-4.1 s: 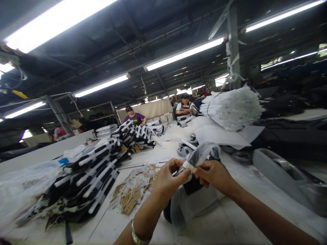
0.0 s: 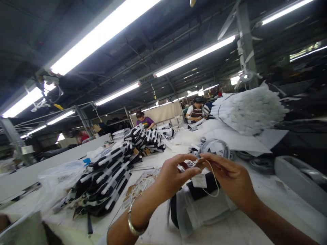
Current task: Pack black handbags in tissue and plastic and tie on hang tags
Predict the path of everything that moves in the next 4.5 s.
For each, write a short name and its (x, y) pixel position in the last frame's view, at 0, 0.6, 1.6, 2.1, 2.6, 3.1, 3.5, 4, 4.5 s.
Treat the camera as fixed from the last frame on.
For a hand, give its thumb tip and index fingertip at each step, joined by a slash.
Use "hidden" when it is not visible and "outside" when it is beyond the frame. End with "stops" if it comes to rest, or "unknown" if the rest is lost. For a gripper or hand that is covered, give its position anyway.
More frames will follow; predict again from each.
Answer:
wrapped black handbag with buckle strap: (202, 197) (202, 197) (202, 197) (202, 197) (202, 197) (201, 179) (201, 179) (195, 187) (195, 187)
hang tag with white string: (199, 180) (197, 185) (201, 184) (212, 207) (217, 214) (189, 199) (191, 200) (187, 195) (178, 179)
left hand: (200, 168)/(197, 160) (201, 163)/(198, 166) (200, 160)/(200, 164) (184, 163)/(184, 168) (171, 167)/(175, 172) (180, 180)/(187, 177) (179, 177)/(181, 179) (163, 172)/(166, 166) (170, 179)/(170, 166)
right hand: (207, 163)/(202, 156) (214, 171)/(209, 159) (198, 177)/(200, 152) (203, 187)/(199, 194) (202, 191)/(202, 196) (182, 181)/(178, 180) (183, 182)/(182, 178) (190, 190)/(185, 189) (179, 180)/(177, 182)

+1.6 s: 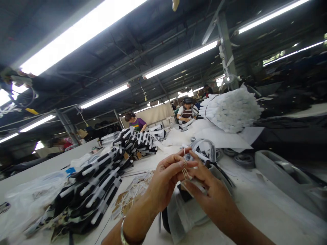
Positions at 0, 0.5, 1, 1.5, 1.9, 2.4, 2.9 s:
wrapped black handbag with buckle strap: (189, 204) (189, 204) (189, 204) (190, 180) (190, 181) (184, 189) (184, 189)
hang tag with white string: (188, 187) (200, 209) (206, 215) (180, 202) (182, 203) (177, 199) (167, 183)
left hand: (186, 163)/(186, 167) (171, 167)/(171, 172) (159, 171)/(164, 176) (169, 184)/(177, 180) (169, 181)/(171, 182) (152, 177)/(156, 171) (158, 184)/(159, 170)
right hand: (185, 180)/(188, 154) (191, 190)/(188, 196) (191, 193)/(191, 198) (172, 185)/(168, 183) (173, 185)/(172, 181) (180, 194)/(175, 192) (168, 184)/(167, 186)

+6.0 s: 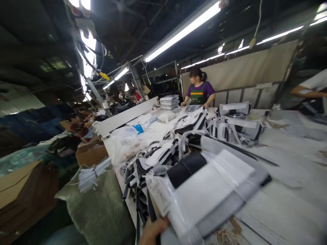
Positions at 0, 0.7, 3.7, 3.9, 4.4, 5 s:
black handbag wrapped in white tissue: (190, 122) (190, 122) (213, 121) (307, 154) outside hidden

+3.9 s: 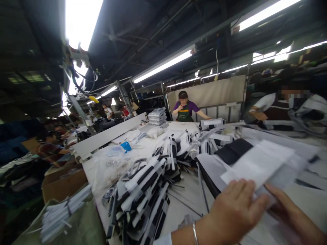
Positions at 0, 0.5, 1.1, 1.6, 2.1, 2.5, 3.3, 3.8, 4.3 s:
black handbag wrapped in white tissue: (255, 167) outside hidden hidden hidden hidden hidden hidden hidden
left hand: (260, 210)/(266, 196) outside unknown

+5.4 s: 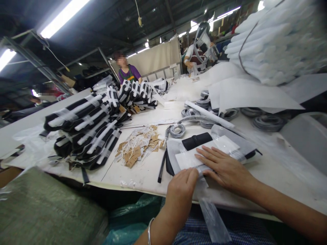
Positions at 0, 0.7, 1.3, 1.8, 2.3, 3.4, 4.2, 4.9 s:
black handbag wrapped in white tissue: (209, 153) (209, 153) (208, 153) (207, 152) (204, 152) (204, 150) (200, 153) (201, 153)
left hand: (195, 176)/(198, 173) (195, 180)/(198, 173) (188, 177)/(195, 171) (188, 178)/(194, 171) (189, 179)/(193, 173) (186, 176)/(191, 167) (183, 179)/(190, 165) (184, 174)/(191, 166)
right hand: (203, 170)/(195, 156) (200, 172)/(196, 155) (223, 206)/(209, 194) (224, 224)/(206, 218) unknown

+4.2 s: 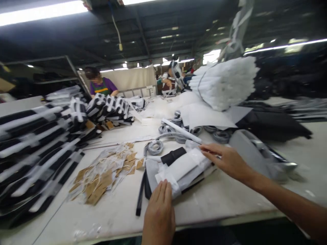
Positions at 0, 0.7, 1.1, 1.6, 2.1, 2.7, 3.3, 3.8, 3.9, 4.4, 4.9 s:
piece of clear tape: hidden (270, 150) (283, 145) (300, 180) (274, 189) (171, 178) (168, 177) (167, 178) (167, 178) (166, 177) (167, 175)
left hand: (164, 203)/(171, 184) (165, 197)/(171, 185) (165, 197)/(172, 185) (166, 196)/(173, 183) (167, 201)/(171, 184) (169, 207)/(173, 184) (173, 207)/(173, 185) (176, 208)/(174, 186) (176, 208)/(174, 186) (176, 208)/(174, 187) (175, 204)/(173, 186)
right hand: (206, 151)/(201, 148) (276, 143)/(274, 156) (300, 136)/(291, 148) (311, 184)/(301, 186) (290, 197)/(272, 192) (175, 183)/(182, 180) (168, 174)/(170, 174) (167, 177)/(165, 172) (166, 177)/(165, 172) (167, 176)/(165, 169) (164, 175)/(164, 162)

